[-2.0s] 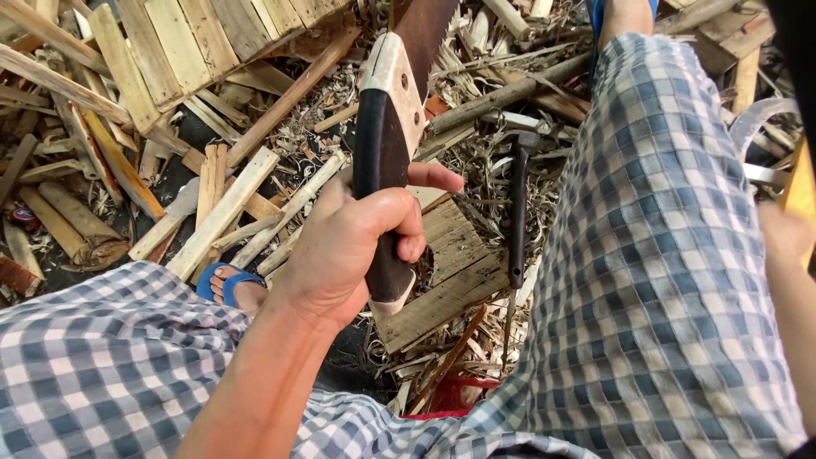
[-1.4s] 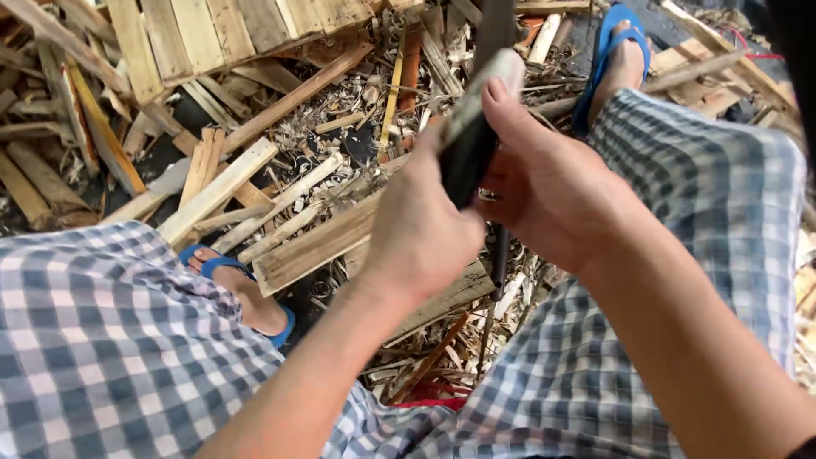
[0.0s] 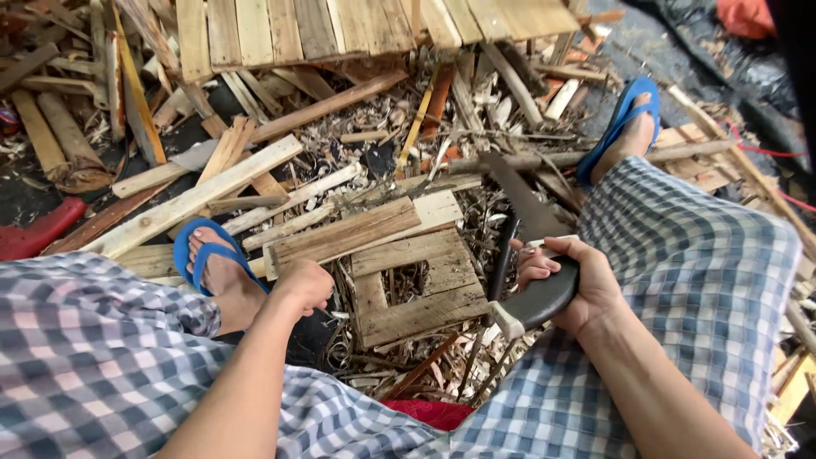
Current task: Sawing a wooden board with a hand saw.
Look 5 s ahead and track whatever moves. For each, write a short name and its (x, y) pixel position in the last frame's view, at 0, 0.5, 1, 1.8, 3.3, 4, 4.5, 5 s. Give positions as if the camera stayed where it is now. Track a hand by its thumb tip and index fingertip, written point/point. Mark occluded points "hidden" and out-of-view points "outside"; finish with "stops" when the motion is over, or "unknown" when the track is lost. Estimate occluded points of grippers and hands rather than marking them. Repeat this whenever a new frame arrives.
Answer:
hand saw with black and white handle: (542, 245) (566, 230) (550, 235) (530, 224) (442, 255) (448, 252) (444, 270) (440, 279)
brown wooden board: (344, 235) (344, 235) (344, 235) (344, 235) (336, 248) stops
left hand: (324, 285)/(327, 288) (285, 248)/(289, 243) (302, 256)/(308, 255) (336, 240)/(344, 248) (389, 250)/(376, 214) (385, 254)/(373, 222) (383, 259)/(374, 224) (390, 253)/(379, 224)
right hand: (550, 238)/(525, 241) (591, 225)/(548, 220) (572, 228)/(525, 222) (554, 215)/(506, 215) (451, 310)/(453, 316) (455, 308)/(454, 312) (452, 320)/(450, 321) (449, 323)/(450, 319)

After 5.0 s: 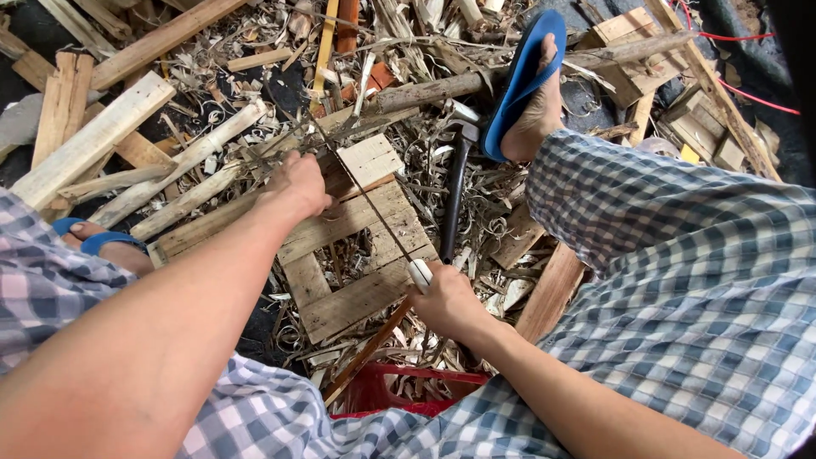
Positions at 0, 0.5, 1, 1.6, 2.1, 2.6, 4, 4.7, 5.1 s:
hand saw with black and white handle: (395, 240) (394, 236) (373, 206) (372, 204) (365, 190) (390, 248) (388, 241) (362, 212) (354, 216)
long pale wooden board: (338, 182) (336, 177) (336, 167) (331, 164) (327, 171) (326, 175) (328, 175) (327, 177) (321, 179)
left hand: (329, 203)/(310, 167) (327, 206)/(308, 170) (325, 208)/(313, 174) (323, 204)/(301, 164) (321, 212)/(296, 177) (321, 219)/(288, 185) (317, 214)/(297, 178) stops
right hand: (411, 293)/(411, 284) (400, 286)/(402, 275) (379, 254)/(383, 248) (380, 247)/(383, 243) (372, 241)/(375, 240) (416, 303)/(414, 305) (409, 292)/(393, 255) (375, 266)/(364, 239) (364, 261)/(354, 225)

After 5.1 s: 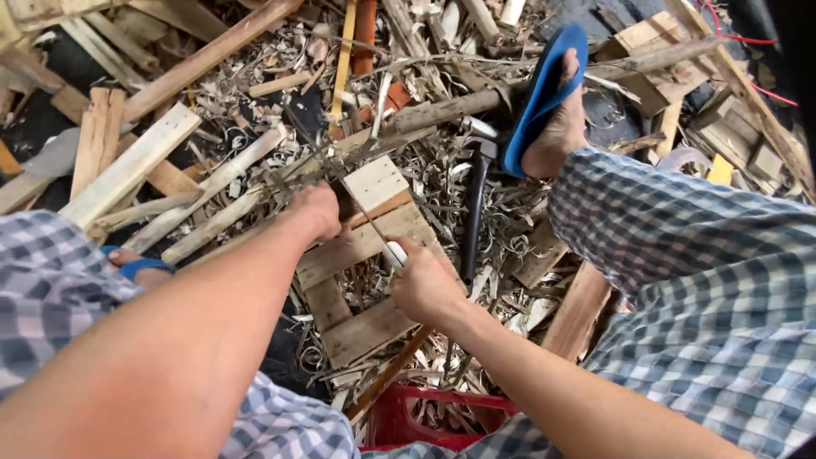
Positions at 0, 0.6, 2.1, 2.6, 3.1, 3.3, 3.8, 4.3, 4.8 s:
hand saw with black and white handle: (380, 235) (403, 256) (391, 234) (389, 236) (404, 267) (391, 239) (397, 249) (423, 275) (425, 267)
long pale wooden board: (347, 199) (349, 192) (360, 215) (361, 208) (342, 197) (347, 194) (348, 195) (343, 189) (344, 186)
brown wooden board: (261, 229) (270, 223) (273, 251) (268, 244) (263, 233) (267, 224) stops
left hand: (335, 230)/(318, 197) (341, 230)/(315, 198) (356, 241)/(333, 207) (346, 236)/(328, 201) (322, 226)/(306, 196) (331, 224)/(310, 195) (329, 226)/(314, 200) (323, 218)/(311, 202) (317, 225)/(312, 193)
right hand: (391, 281)/(379, 243) (430, 310)/(414, 274) (403, 284)/(400, 268) (397, 289)/(394, 269) (434, 322)/(408, 270) (415, 295)/(398, 260) (425, 307)/(405, 265) (466, 345)/(431, 286) (460, 331)/(437, 287)

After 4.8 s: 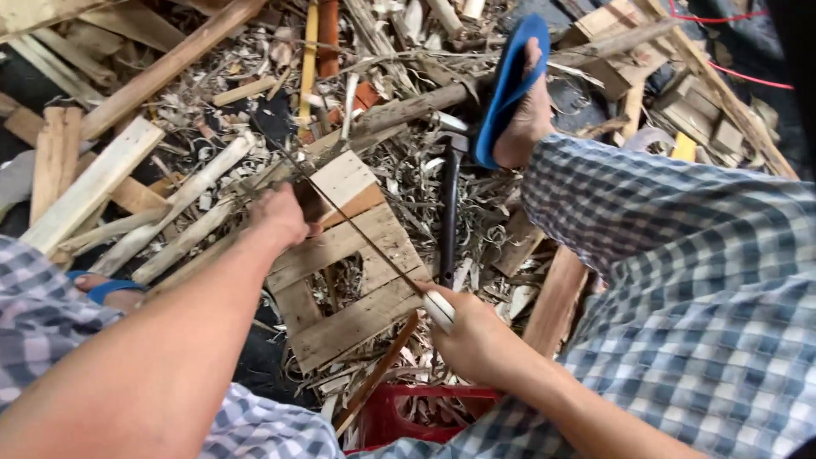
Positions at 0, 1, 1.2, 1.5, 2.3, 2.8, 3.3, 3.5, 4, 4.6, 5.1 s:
hand saw with black and white handle: (400, 273) (396, 275) (374, 246) (389, 265) (405, 279) (399, 257) (397, 263) (360, 226) (354, 219) (391, 288) (366, 244)
long pale wooden board: (319, 195) (321, 200) (327, 203) (321, 201) (318, 193) (322, 194) (321, 196) (327, 199) (324, 207) (323, 209) (334, 217)
brown wooden board: (236, 240) (238, 244) (246, 242) (235, 246) (233, 242) (235, 243) (236, 246) (241, 244) (230, 245) (239, 243) (239, 258)
left hand: (293, 236)/(287, 204) (309, 237)/(287, 202) (313, 237)/(292, 204) (298, 237)/(286, 202) (299, 234)/(284, 196) (294, 235)/(284, 198) (305, 232)/(284, 197) (316, 237)/(295, 201) (309, 228)/(287, 205) (299, 235)/(293, 201) (320, 243)/(303, 203)
right hand: (438, 335)/(414, 292) (424, 330)/(404, 287) (392, 305)/(382, 279) (421, 319)/(399, 279) (448, 341)/(420, 288) (429, 315)/(414, 292) (424, 317)/(405, 277) (376, 274)/(370, 247) (365, 264)/(355, 233) (416, 342)/(405, 290) (387, 294)/(385, 256)

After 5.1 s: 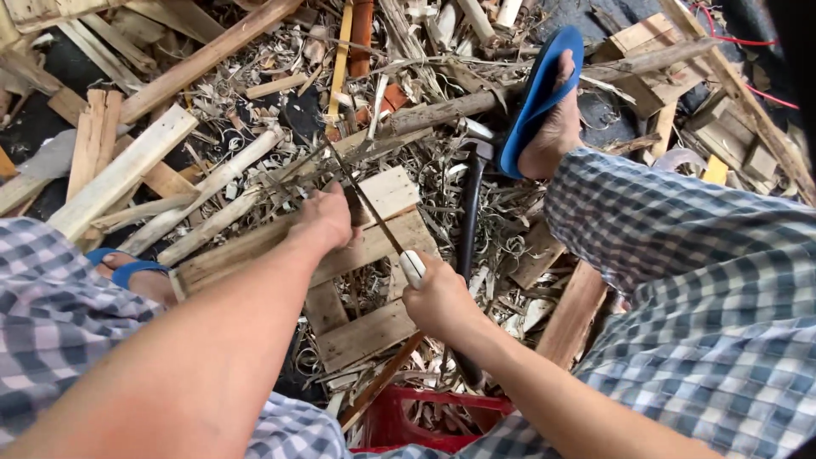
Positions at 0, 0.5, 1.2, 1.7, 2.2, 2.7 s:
hand saw with black and white handle: (393, 240) (386, 219) (400, 232) (459, 197) (431, 247) (438, 242)
long pale wooden board: (360, 210) (355, 191) (303, 205) (302, 220) (293, 227) (296, 228)
brown wooden board: (265, 245) (267, 236) (259, 251) (265, 264) (283, 269) (283, 269)
left hand: (345, 235)/(330, 195) (342, 213)/(326, 177) (339, 186)/(327, 173) (364, 181)/(360, 177) (349, 229)/(344, 193) (322, 251)/(303, 203)
right hand: (412, 292)/(411, 253) (399, 274)/(396, 239) (412, 291)/(399, 240) (465, 269)/(464, 264) (444, 317)/(441, 298) (452, 311)/(447, 295)

